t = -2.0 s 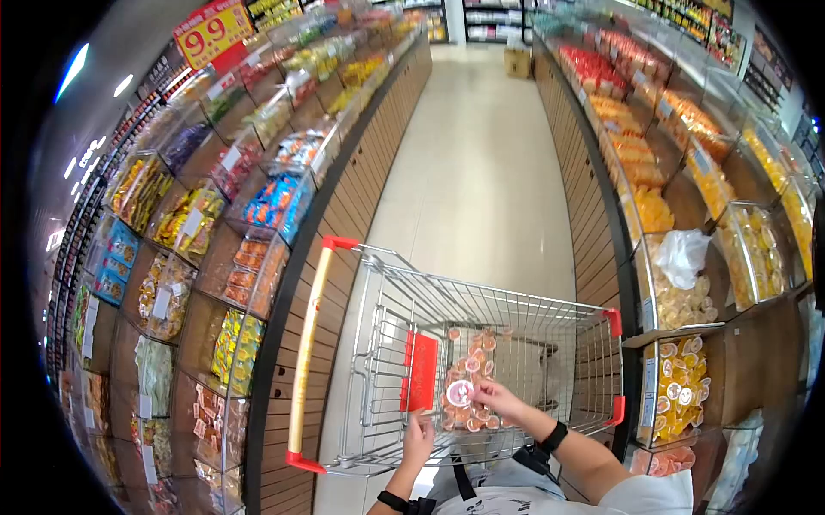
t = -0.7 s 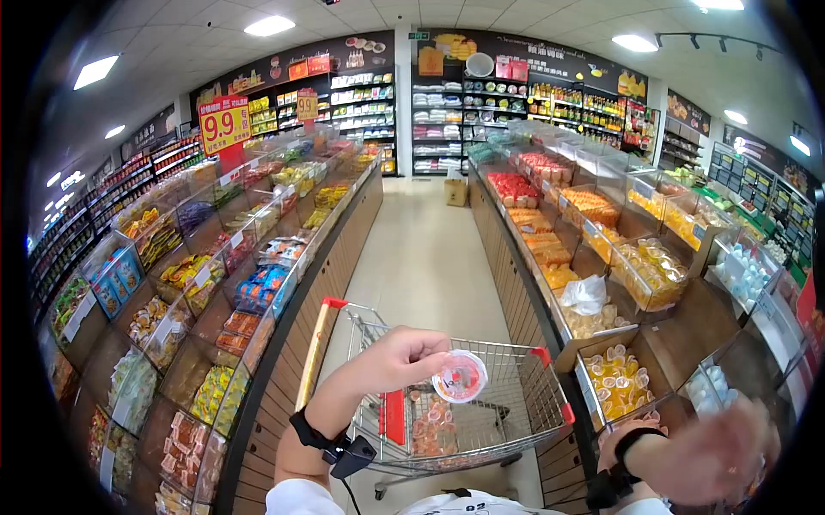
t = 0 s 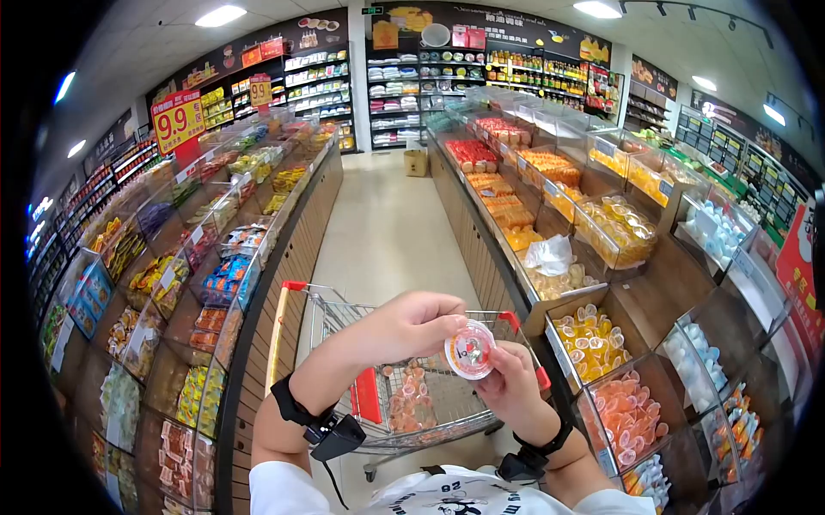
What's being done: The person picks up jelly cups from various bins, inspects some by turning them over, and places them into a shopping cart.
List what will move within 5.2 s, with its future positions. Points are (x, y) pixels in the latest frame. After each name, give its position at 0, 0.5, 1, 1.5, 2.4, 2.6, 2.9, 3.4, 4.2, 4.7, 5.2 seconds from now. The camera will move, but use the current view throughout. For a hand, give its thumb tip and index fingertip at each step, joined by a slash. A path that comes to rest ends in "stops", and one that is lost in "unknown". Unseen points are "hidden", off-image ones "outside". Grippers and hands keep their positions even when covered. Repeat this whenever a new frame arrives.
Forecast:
pink jelly cup: (470, 349) (545, 374) hidden hidden hidden hidden hidden hidden hidden hidden hidden
pink jelly cup: hidden hidden hidden hidden hidden hidden (416, 377) (417, 380) (327, 393) (347, 424) (387, 414)
left hand: (470, 320)/(447, 340) (517, 372)/(523, 344) (506, 331)/(535, 301) (377, 336)/(423, 326) (383, 401)/(372, 393) (390, 410)/(383, 405) (395, 404)/(391, 402) (399, 409)/(394, 411) (315, 387)/(315, 400) (329, 412)/(330, 425) (372, 402)/(374, 410)
right hand: (493, 347)/(477, 369) (555, 378)/(548, 385) (626, 390)/(610, 393) (536, 358)/(496, 351) (433, 372)/(430, 377) (427, 380)/(428, 377) (421, 381)/(413, 375) (416, 379)/(420, 379) (336, 390)/(343, 402) (358, 417)/(371, 435) (395, 408)/(408, 428)

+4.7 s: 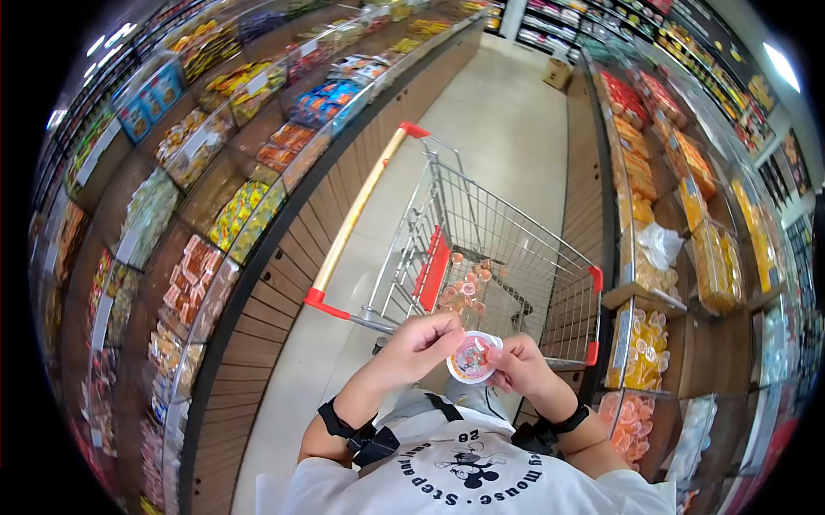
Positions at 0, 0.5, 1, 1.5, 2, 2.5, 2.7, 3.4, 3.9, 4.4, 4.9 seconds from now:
pink jelly cup: (473, 357) (527, 362) (567, 363) (629, 419) hidden hidden hidden hidden hidden hidden hidden
pink jelly cup: hidden hidden hidden hidden hidden hidden hidden (484, 291) (509, 251) (517, 317) (536, 377)
left hand: (463, 337)/(450, 351) (517, 339)/(510, 348) (560, 341)/(551, 348) (500, 297)/(496, 307) (473, 330)/(466, 331) (464, 318)/(464, 313) (466, 309)/(465, 305) (464, 316)/(461, 309) (494, 250)/(492, 260) (508, 298)/(492, 316) (529, 362)/(507, 374)
right hand: (490, 351)/(490, 377) (545, 362)/(538, 387) (580, 366)/(570, 382) (630, 420)/(620, 419) (581, 344)/(579, 347) (517, 304)/(517, 310) (506, 278)/(502, 286) (487, 290)/(486, 295) (523, 246)/(525, 260) (534, 316)/(537, 335) (553, 376)/(557, 388)

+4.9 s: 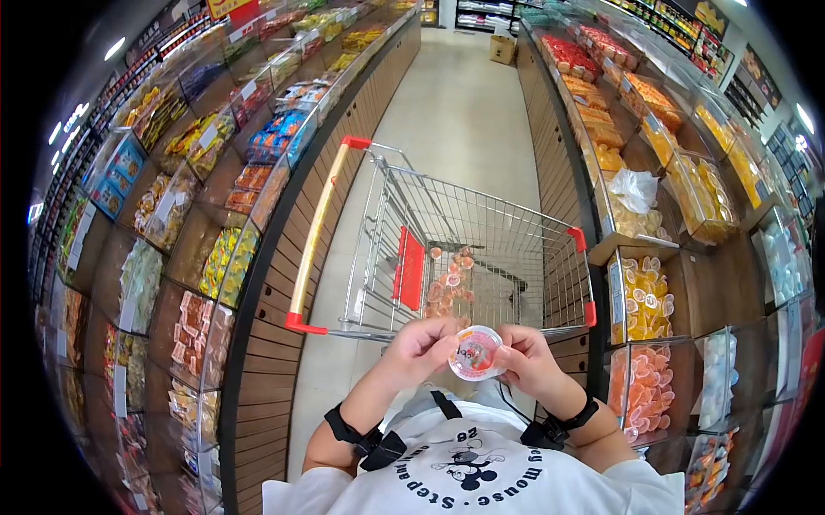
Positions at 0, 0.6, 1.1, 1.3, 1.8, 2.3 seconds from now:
pink jelly cup: (476, 353) (652, 357) hidden hidden hidden hidden
left hand: (458, 339)/(443, 355) (529, 314)/(535, 326) (491, 332)/(493, 333) (484, 322)/(486, 324) (469, 321)/(471, 323) (463, 340)/(470, 331)
right hand: (495, 349)/(507, 361) (657, 361)/(654, 360) (663, 402)/(665, 405) (668, 376)/(670, 377) (554, 301)/(556, 300) (498, 329)/(489, 324)

